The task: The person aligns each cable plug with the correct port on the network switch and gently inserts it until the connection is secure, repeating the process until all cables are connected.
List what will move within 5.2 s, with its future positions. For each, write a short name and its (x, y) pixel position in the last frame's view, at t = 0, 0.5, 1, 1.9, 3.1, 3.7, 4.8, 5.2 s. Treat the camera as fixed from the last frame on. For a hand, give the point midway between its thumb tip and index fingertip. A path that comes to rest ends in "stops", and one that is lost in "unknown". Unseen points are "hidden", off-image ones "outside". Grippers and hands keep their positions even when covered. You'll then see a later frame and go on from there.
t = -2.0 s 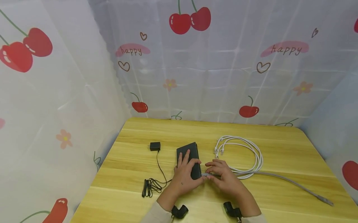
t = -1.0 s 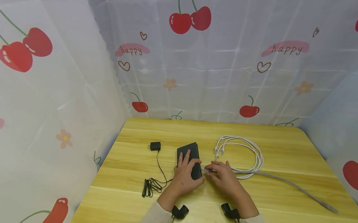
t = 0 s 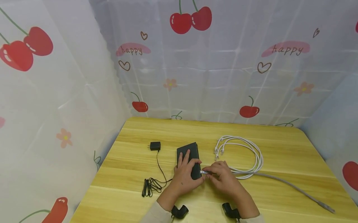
left hand: (204, 169) (203, 170) (204, 172) (205, 173) (203, 176) stops

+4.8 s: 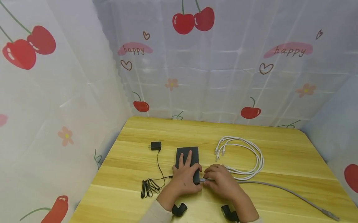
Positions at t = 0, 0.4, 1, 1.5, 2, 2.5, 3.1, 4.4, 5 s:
right hand: (205, 182) (204, 181) (203, 182) (212, 180) (220, 179) (218, 175) (208, 179) (210, 174) (211, 177)

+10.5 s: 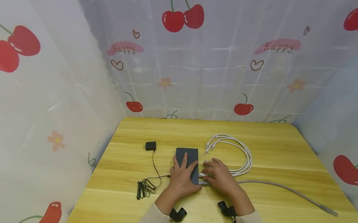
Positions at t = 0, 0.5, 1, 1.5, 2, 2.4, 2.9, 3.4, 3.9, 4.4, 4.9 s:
right hand: (204, 176) (204, 176) (203, 176) (205, 173) (210, 174) (213, 172) (210, 170) (205, 173) (203, 173) (207, 171) (206, 173)

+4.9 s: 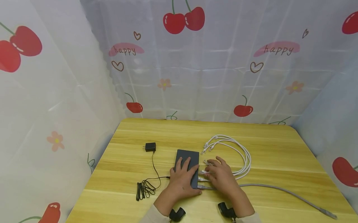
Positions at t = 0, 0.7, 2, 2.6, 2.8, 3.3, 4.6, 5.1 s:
right hand: (206, 174) (208, 170) (208, 172) (207, 170) (208, 170) (206, 173) (216, 171) (213, 168)

